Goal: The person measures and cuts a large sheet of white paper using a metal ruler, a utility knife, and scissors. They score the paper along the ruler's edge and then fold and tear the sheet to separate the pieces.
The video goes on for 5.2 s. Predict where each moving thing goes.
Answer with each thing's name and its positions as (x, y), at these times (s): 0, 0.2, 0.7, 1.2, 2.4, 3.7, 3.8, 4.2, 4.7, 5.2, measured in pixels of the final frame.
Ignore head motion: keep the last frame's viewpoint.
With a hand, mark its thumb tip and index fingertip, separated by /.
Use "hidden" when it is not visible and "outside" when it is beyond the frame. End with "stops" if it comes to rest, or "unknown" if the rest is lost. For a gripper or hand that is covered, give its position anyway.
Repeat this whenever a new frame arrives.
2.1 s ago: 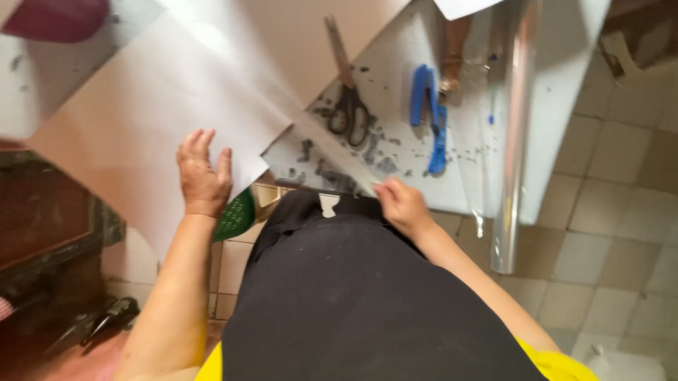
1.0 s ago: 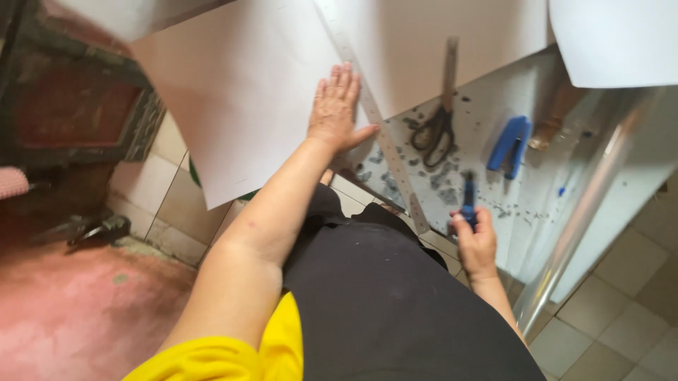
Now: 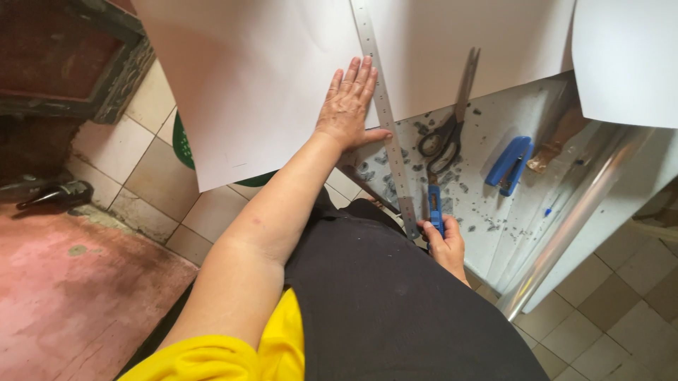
metal ruler: (380, 95) (381, 88) (385, 68) (378, 58) (389, 56) (528, 143) (540, 163) (560, 119) (537, 126) (537, 126)
blue utility knife: (434, 206) (446, 188) (422, 149) outside (407, 127) (531, 201) stops
black-handled scissors: (456, 121) (456, 121) (456, 121) (456, 121) (456, 121) (456, 121) (456, 121) (456, 121) (454, 122) (439, 225)
large white paper sheet: (297, 74) (297, 74) (297, 74) (297, 74) (297, 74) (337, 61) (338, 63) (348, 70) (344, 81) (349, 84)
left hand: (393, 134)/(376, 68) (391, 134)/(375, 68) (392, 133)/(375, 69) (389, 138)/(371, 67) (383, 128)/(375, 71) outside outside outside outside outside
right hand: (429, 224)/(428, 221) (436, 203)/(439, 201) (415, 168)/(421, 165) (382, 9)/outside (418, 136)/(414, 131) (439, 282)/(436, 282) (438, 288)/(434, 288) (476, 235)/(481, 235) (437, 152)/(450, 157) (436, 256)/(431, 252)

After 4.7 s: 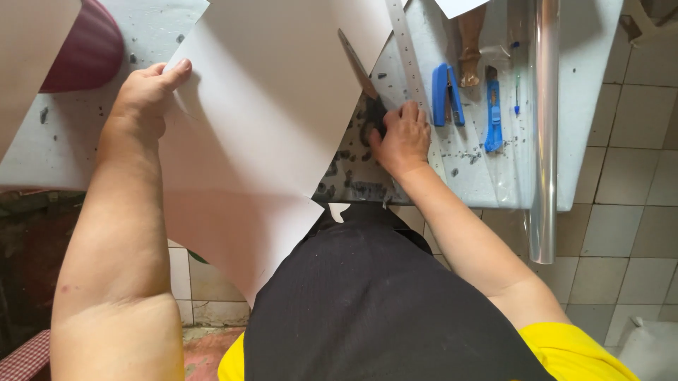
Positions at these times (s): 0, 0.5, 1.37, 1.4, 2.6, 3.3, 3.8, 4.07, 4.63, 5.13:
black-handled scissors: (372, 97) (409, 198) (358, 181) (358, 180) (308, 165) (276, 151) (249, 148) (244, 143) (188, 107) (317, 85)
large white paper sheet: (254, 138) (255, 140) (261, 147) (260, 147) (258, 164) (241, 175) (237, 179) (236, 179) (240, 196) (212, 182)
left hand: (187, 63)/(191, 74) (176, 71)/(183, 82) (183, 78)/(185, 88) (183, 78)/(186, 88) (187, 107)/(193, 105) (168, 97)/(173, 104) (173, 103)/(170, 107) (172, 103)/(162, 100) (184, 100)/(132, 73) (162, 88)/(153, 77)
right hand: (375, 133)/(388, 129) (423, 228)/(422, 225) (371, 204)/(393, 204) (371, 206)/(393, 206) (321, 185)/(351, 188) (320, 158)/(338, 185) (282, 174)/(304, 177) (282, 172)/(304, 172) (236, 130)/(268, 139) (342, 124)/(364, 115)

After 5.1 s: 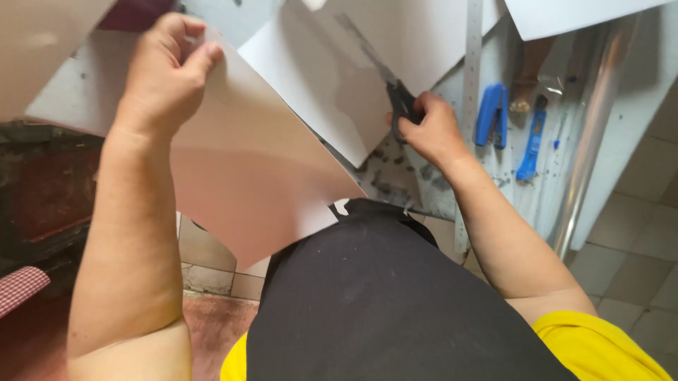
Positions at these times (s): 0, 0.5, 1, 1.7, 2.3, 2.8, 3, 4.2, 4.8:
metal ruler: (469, 106) (469, 106) (478, 114) (421, 138) (379, 131) stops
black-handled scissors: (390, 83) (435, 115) stops
large white paper sheet: (249, 159) (252, 130) (255, 107) (261, 122) (270, 131) (244, 142) (227, 158) (256, 140) (251, 153)
white paper offcut: (350, 64) (350, 64) (350, 64) (350, 64) outside outside outside outside (578, 4)
right hand: (387, 124)/(410, 119) (496, 158)/(501, 154) (464, 158)/(488, 151) (452, 229)/(447, 236) (444, 65)/(460, 60) (438, 45)/(437, 45) (414, 62)/(416, 53) outside (406, 162)/(409, 157)

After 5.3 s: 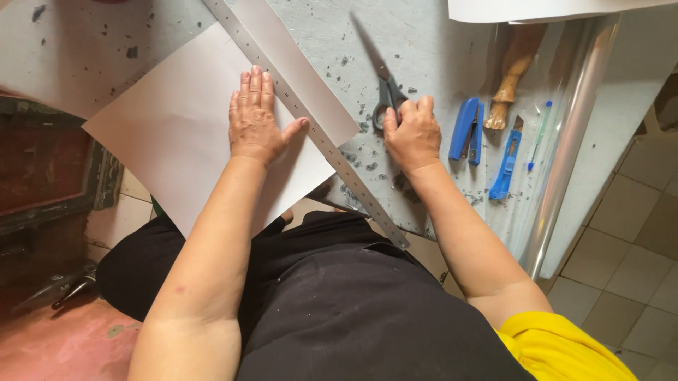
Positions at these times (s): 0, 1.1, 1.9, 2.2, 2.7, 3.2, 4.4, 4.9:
metal ruler: (297, 111) (290, 97) (295, 97) (295, 98) (293, 98) (298, 84) (289, 105) (285, 113)
blue utility knife: (507, 161) (507, 161) (507, 161) (507, 161) (507, 161) (507, 161) (411, 92) (249, 34)
large white paper sheet: (217, 127) (222, 123) (221, 119) (223, 120) (223, 120) (221, 112) (215, 125) (215, 125)
left hand: (305, 118)/(265, 74) (294, 110)/(266, 71) (303, 114)/(259, 68) (296, 110)/(262, 71) (297, 110)/(263, 71) (304, 131)/(264, 73) (310, 125)/(263, 68) (309, 127)/(261, 68)
right hand: (388, 110)/(401, 119) (307, 143)/(310, 114) (363, 192)/(348, 164) (363, 188)/(349, 163) (363, 189)/(349, 164) (359, 188)/(349, 168) (412, 120)/(415, 93) (265, 59)/(254, 29)

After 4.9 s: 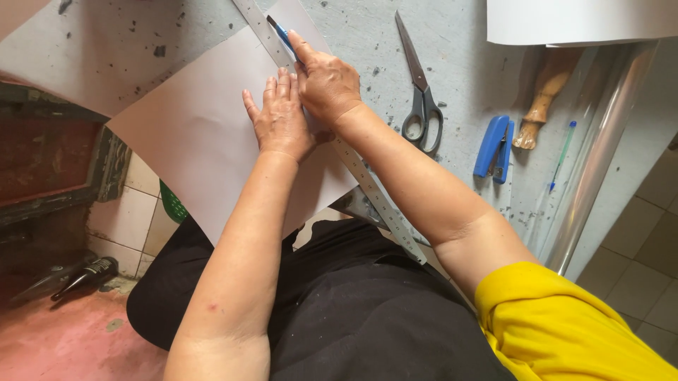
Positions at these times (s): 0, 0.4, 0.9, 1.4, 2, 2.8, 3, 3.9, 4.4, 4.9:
metal ruler: (323, 125) (326, 124) (322, 119) (325, 118) (435, 91) (329, 108) (329, 104) (330, 92) stops
blue utility knife: (284, 38) (304, 61) (401, 177) (403, 236) (461, 209) (406, 207) (410, 207) (419, 198) (424, 198) (425, 199)
large white paper sheet: (238, 132) (238, 132) (238, 132) (246, 138) (276, 119) (263, 133) (263, 130) stops
left hand: (337, 135)/(292, 73) (334, 135)/(293, 75) (336, 135)/(293, 75) (298, 106)/(268, 58) (196, 122)/(187, 131) (316, 92)/(290, 49) (321, 89)/(293, 46) (328, 85)/(297, 45) stops
right hand: (298, 64)/(289, 33) (321, 85)/(313, 79) (412, 198)/(400, 182) (408, 248)/(404, 245) (464, 222)/(449, 222) (414, 225)/(412, 231) (416, 223)/(415, 230) (425, 215)/(425, 216) (429, 212)/(430, 214) (428, 214)/(433, 215)

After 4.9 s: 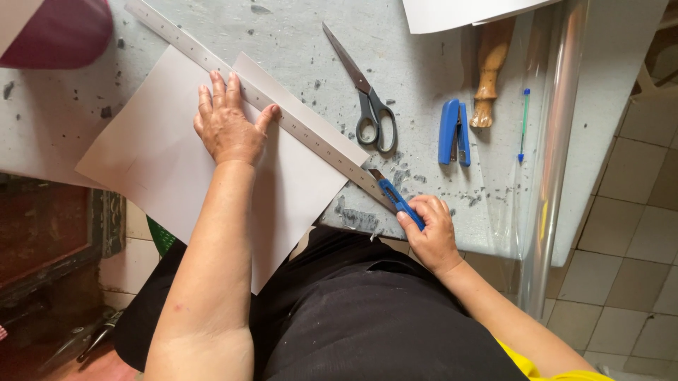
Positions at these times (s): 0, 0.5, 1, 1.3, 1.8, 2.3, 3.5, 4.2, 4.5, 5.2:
metal ruler: (275, 114) (275, 112) (275, 114) (269, 110) (270, 113) (275, 116) (249, 125) (239, 176) (249, 145) (268, 110)
blue utility knife: (395, 198) (393, 193) (364, 163) (271, 96) (256, 85) (335, 145) (360, 199) (361, 196) (369, 195) (375, 196)
large white paper sheet: (222, 161) (222, 161) (222, 161) (222, 161) (222, 161) (222, 161) (235, 141) (255, 159) stops
left hand: (276, 106)/(234, 76) (276, 106)/(233, 76) (277, 109)/(233, 78) (281, 121)/(232, 78) (277, 121)/(232, 77) (285, 123)/(236, 82) (154, 175)/(137, 180) (244, 197)/(230, 189) (254, 183)/(239, 149) (279, 133)/(255, 100)
right hand: (400, 212)/(405, 212) (396, 209)/(402, 208) (370, 180)/(369, 169) (286, 117)/(279, 91) (275, 103)/(264, 82) (363, 157)/(347, 155) (378, 210)/(384, 206) (373, 208)/(386, 205) (385, 207)/(393, 206) (380, 209)/(395, 206)

